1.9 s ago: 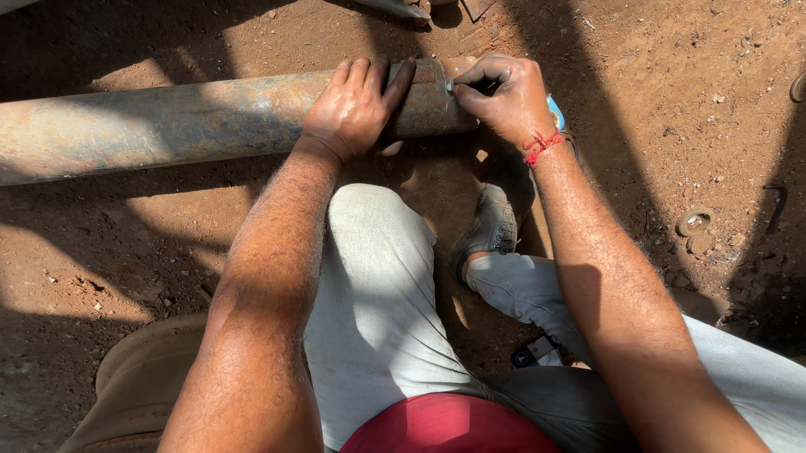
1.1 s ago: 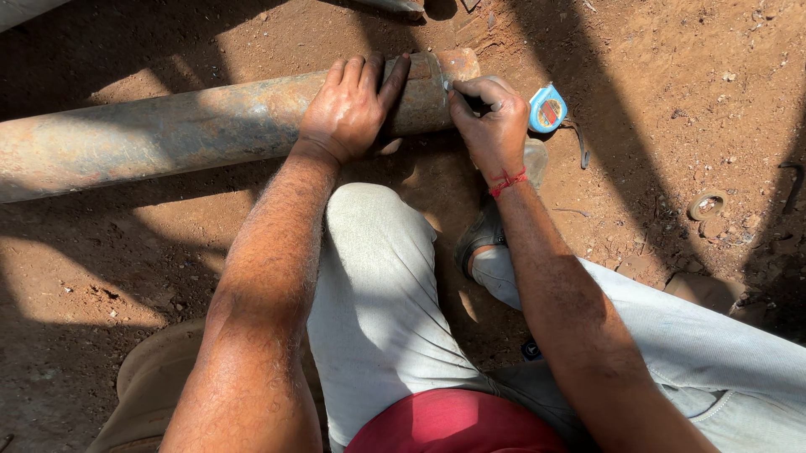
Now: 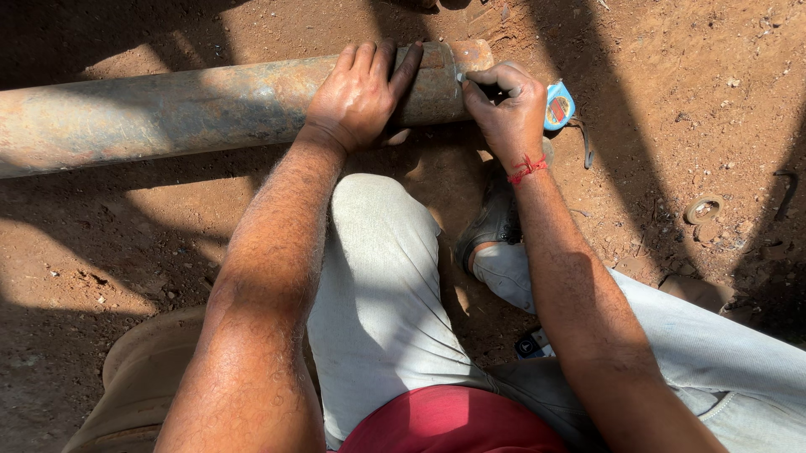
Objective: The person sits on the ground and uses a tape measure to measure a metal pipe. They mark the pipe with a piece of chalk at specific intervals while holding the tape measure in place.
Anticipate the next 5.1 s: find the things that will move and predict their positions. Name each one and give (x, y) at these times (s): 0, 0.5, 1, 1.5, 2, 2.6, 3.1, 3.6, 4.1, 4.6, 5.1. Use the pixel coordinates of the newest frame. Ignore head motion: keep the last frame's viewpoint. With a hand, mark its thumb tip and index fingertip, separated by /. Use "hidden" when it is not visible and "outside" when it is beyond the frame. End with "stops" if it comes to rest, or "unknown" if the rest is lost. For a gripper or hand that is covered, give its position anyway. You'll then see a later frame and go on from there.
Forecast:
rusty metal pipe: (233, 107) (236, 107) (236, 107) (237, 107) (239, 107) (239, 108) (206, 113) (199, 119) (219, 106) (234, 103) (241, 104)
small white chalk piece: (461, 77) (458, 81) (457, 78) (458, 80) (459, 90) (461, 93) (466, 84) (472, 75) (477, 64) (457, 81) (457, 82)
left hand: (403, 135)/(413, 39) (403, 137)/(413, 39) (403, 134)/(413, 37) (402, 138)/(411, 41) (404, 135)/(414, 39) (405, 134)/(415, 38) (391, 101)/(406, 36) (380, 91)/(415, 53) (394, 105)/(418, 38) (393, 98)/(417, 39) (395, 132)/(417, 44)
right hand: (467, 83)/(470, 80) (464, 87)/(468, 85) (464, 85)/(468, 83) (464, 87)/(469, 85) (468, 94)/(474, 91) (469, 94)/(478, 93) (513, 66)/(501, 67) (511, 57)/(494, 58) (490, 67)/(490, 59) (468, 89)/(465, 78) (467, 88)/(465, 78)

